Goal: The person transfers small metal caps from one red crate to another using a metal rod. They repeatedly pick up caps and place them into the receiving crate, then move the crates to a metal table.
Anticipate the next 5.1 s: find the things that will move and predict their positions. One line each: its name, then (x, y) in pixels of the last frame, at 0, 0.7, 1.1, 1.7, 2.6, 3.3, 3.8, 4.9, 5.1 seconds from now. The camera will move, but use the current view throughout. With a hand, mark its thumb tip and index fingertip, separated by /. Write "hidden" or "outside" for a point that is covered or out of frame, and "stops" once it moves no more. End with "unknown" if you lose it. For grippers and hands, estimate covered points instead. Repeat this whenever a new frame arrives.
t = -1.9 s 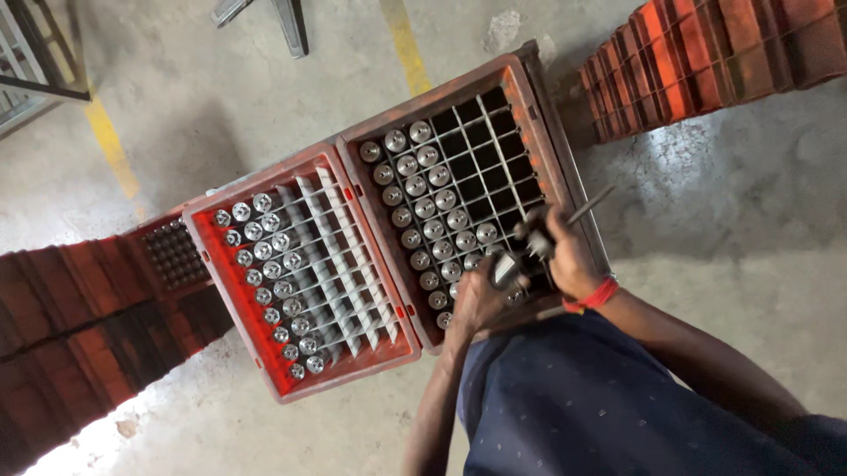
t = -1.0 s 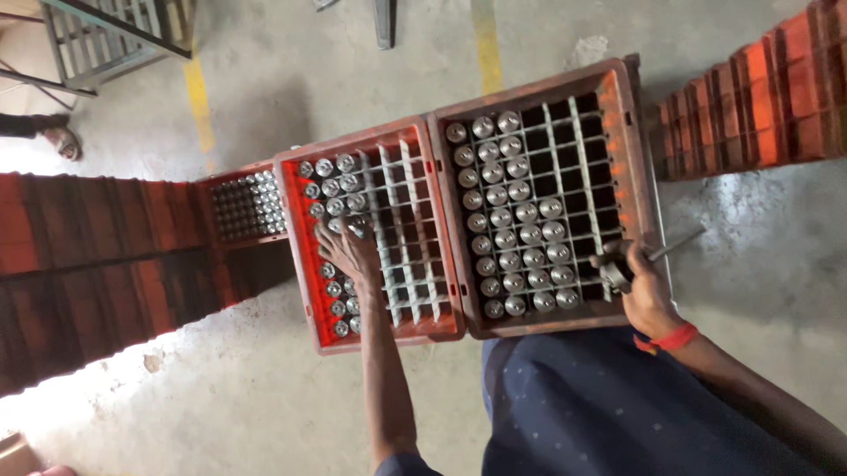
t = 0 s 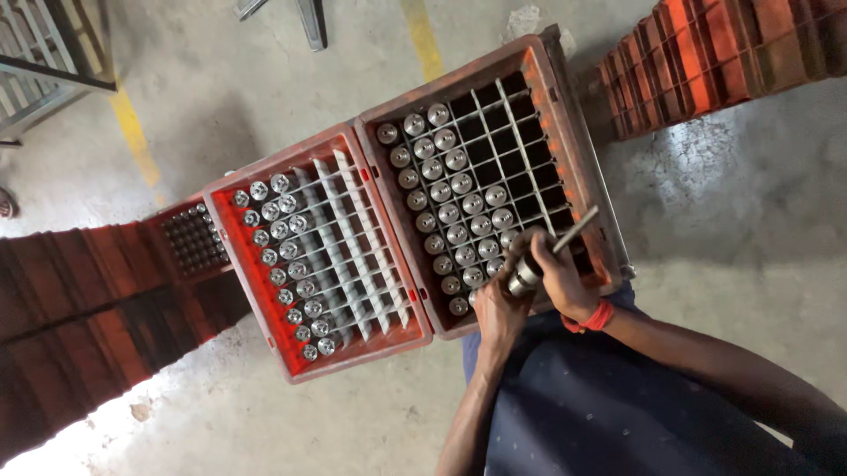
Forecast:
metal gauge tool with rod handle: (540, 257) (580, 227) (589, 239) (538, 213) (589, 197) (591, 238) (534, 233) (611, 221) (630, 228)
small metal cap: (524, 276) (482, 174) stops
small metal cap: (296, 222) (296, 222) (300, 221) (400, 238) (472, 152) (465, 154) stops
small metal cap: (287, 202) (287, 202) (287, 202) (287, 202) (287, 202) (287, 202) (446, 257) (457, 132) (457, 132)
left hand: (532, 292)/(517, 268) (477, 197)/(486, 171) (317, 216)/(286, 211) (419, 223)/(429, 228) (485, 170)/(476, 139) (314, 192)/(298, 203) (480, 244)/(461, 233) (416, 174)/(417, 166) (309, 182)/(287, 185)
right hand: (536, 236)/(519, 249) (597, 198)/(573, 208) (601, 210)/(578, 219) (537, 177)/(522, 187) (607, 165)/(584, 174) (602, 210)/(583, 218) (539, 204)/(521, 218) (626, 189)/(600, 202) (646, 191)/(621, 204)

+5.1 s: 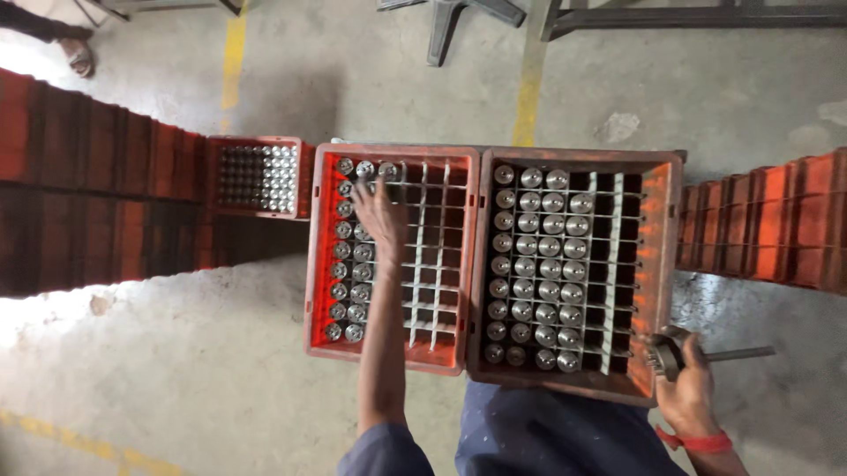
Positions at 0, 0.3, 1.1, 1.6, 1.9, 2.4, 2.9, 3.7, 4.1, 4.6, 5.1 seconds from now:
metal gauge tool with rod handle: (667, 356) (662, 357) (582, 343) (666, 320) (638, 334) (628, 320) (581, 321) (559, 312) (597, 331) (649, 311) (665, 330)
small metal cap: (388, 172) (387, 172) (556, 353) (559, 233) (579, 175) stops
small metal cap: (353, 333) (353, 333) (353, 333) (353, 333) (353, 333) (353, 333) (346, 317) (544, 331) (575, 340) (582, 345) (595, 353)
left hand: (400, 180)/(380, 174) (397, 170)/(375, 163) (560, 370)/(547, 349) (559, 246)/(548, 212) (571, 213)/(574, 197) (340, 308)/(348, 285) (355, 314)/(341, 308) (545, 340)/(540, 310) (571, 351)/(562, 330) (577, 353)/(585, 330) (413, 322)/(410, 321)
right hand: (698, 330)/(668, 330) (688, 334)/(660, 334) (582, 318)/(562, 326) (699, 301)/(668, 301) (666, 310)/(642, 307) (643, 294)/(622, 300) (579, 302)/(567, 299) (553, 287)/(550, 278) (593, 315)/(594, 302) (653, 283)/(651, 284) (692, 304)/(672, 306)

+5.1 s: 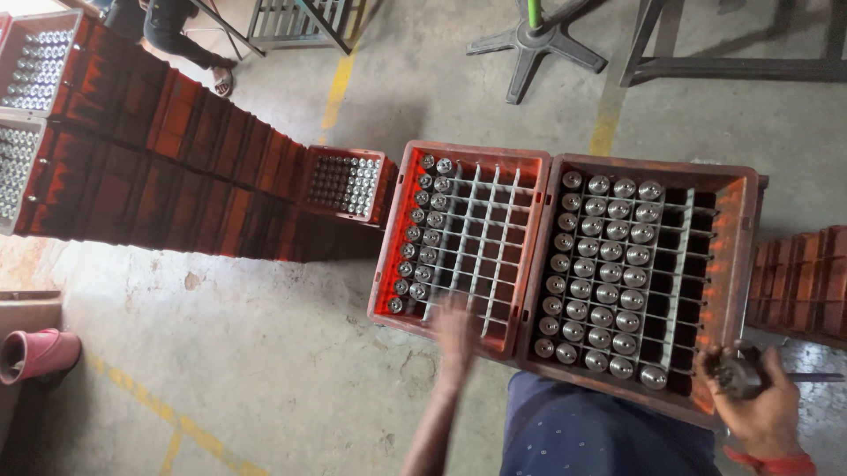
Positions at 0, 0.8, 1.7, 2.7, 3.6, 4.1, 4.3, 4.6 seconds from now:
metal gauge tool with rod handle: (738, 374) (659, 374) (644, 375) (744, 405) (640, 350) (686, 369) (730, 383) (737, 394)
small metal cap: (396, 305) (416, 309) (614, 404) (659, 360) stops
small metal cap: (418, 291) (418, 291) (418, 291) (420, 296) (592, 357) (629, 372) (652, 341) (663, 336)
left hand: (467, 328)/(464, 327) (441, 316)/(437, 300) (619, 426)/(611, 421) (422, 315)/(414, 297) (582, 361)/(586, 342) (637, 401)/(635, 364) (640, 400)/(658, 344) (542, 342)/(546, 321)
right hand: (773, 350)/(749, 349) (664, 346)/(648, 350) (621, 355)/(616, 349) (749, 380)/(748, 378) (630, 326)/(629, 322) (692, 350)/(705, 344) (745, 365)/(746, 358) (768, 369)/(748, 363)

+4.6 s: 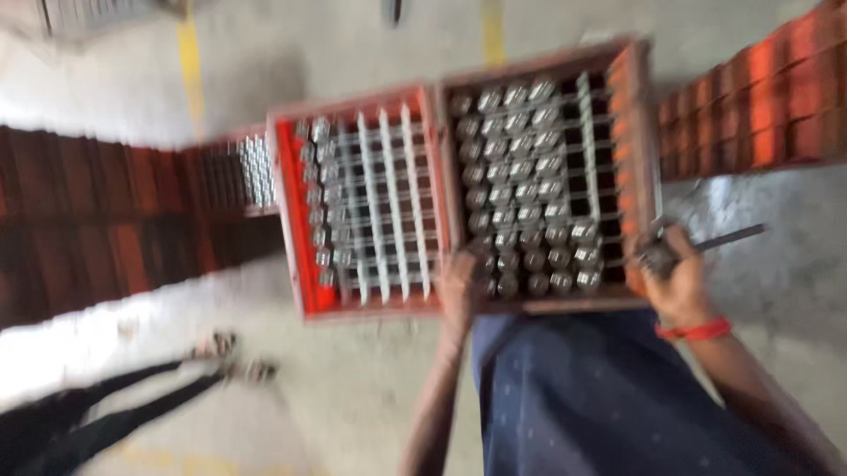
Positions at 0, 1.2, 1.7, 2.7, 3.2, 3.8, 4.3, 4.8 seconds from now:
metal gauge tool with rod handle: (660, 257) (562, 268) (642, 239) (613, 274) (563, 259) (648, 226) (660, 258) (612, 276)
small metal cap: (327, 278) (545, 284) (579, 214) (582, 204) stops
small metal cap: (343, 257) (343, 257) (343, 257) (337, 280) (548, 278) (574, 192) (569, 186) (569, 186)
small metal cap: (323, 258) (323, 258) (323, 258) (323, 258) (323, 258) (323, 258) (323, 258) (318, 291)
left hand: (481, 273)/(478, 254) (553, 300)/(543, 279) (561, 243)/(578, 201) (357, 278)/(330, 267) (557, 291)/(548, 274) (559, 223)/(573, 180) (369, 254)/(355, 245) (334, 289)/(313, 274)
right hand: (681, 225)/(664, 226) (547, 246)/(546, 240) (646, 217)/(647, 208) (606, 244)/(600, 245) (553, 236)/(550, 230) (657, 204)/(656, 198) (652, 234)/(650, 232) (605, 254)/(601, 247)

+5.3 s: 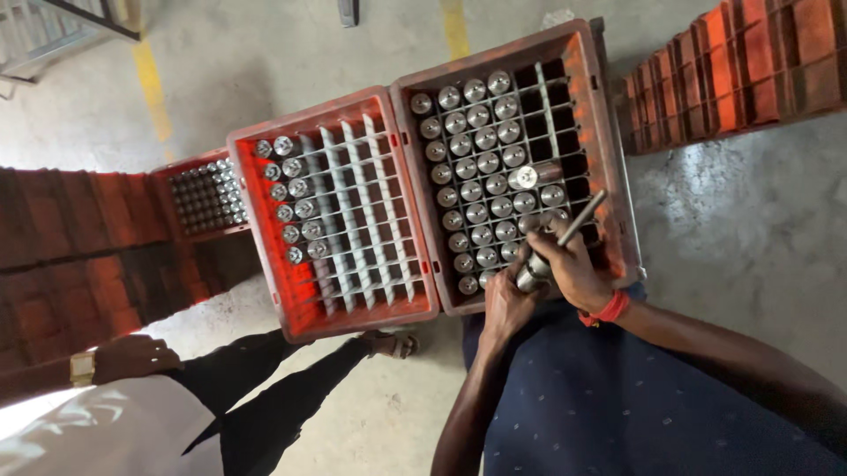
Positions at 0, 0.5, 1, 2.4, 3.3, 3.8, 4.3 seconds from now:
metal gauge tool with rod handle: (547, 258) (625, 226) (625, 230) (545, 249) (626, 228) (647, 228) (608, 246)
small metal cap: (531, 275) (582, 268) (594, 256) stops
small metal cap: (315, 249) (315, 249) (315, 249) (526, 269) (583, 260) (586, 232) (586, 232)
left hand: (544, 289)/(536, 271) (577, 291)/(584, 262) (548, 181)/(545, 161) (540, 280)/(530, 265) (588, 277)/(565, 244) (433, 237)/(418, 221) (297, 261)/(275, 261)
right hand: (528, 237)/(525, 231) (630, 202)/(627, 193) (626, 205)/(625, 195) (533, 229)/(528, 224) (626, 202)/(624, 196) (652, 201)/(650, 199) (602, 227)/(597, 218)

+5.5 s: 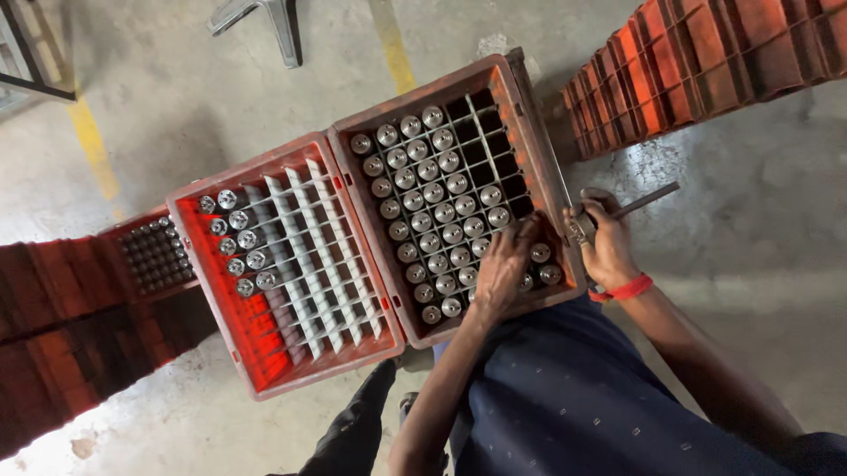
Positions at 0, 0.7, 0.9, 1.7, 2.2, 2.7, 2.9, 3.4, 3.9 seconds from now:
metal gauge tool with rod handle: (584, 226) (576, 245) (566, 255) (490, 248) (569, 198) (582, 222) (559, 227) (517, 259) (486, 252)
small metal cap: (265, 279) (270, 275) (257, 282) (479, 272) (512, 201) stops
small metal cap: (245, 287) (245, 287) (245, 287) (245, 287) (245, 287) (245, 287) (242, 281) (318, 294) (475, 276)
left hand: (514, 255)/(531, 218) (283, 272)/(254, 268) (284, 277)/(259, 279) (495, 281)/(482, 266) (513, 220)/(521, 190) (293, 279)/(260, 278) (261, 266)/(233, 269) (346, 280)/(333, 269) (490, 278)/(475, 262)
right hand: (587, 203)/(588, 196) (571, 222)/(570, 215) (563, 248)/(559, 236) (468, 237)/(458, 229) (574, 172)/(569, 166) (577, 198)/(574, 189) (552, 203)/(548, 196) (508, 240)/(504, 235) (464, 242)/(457, 239)

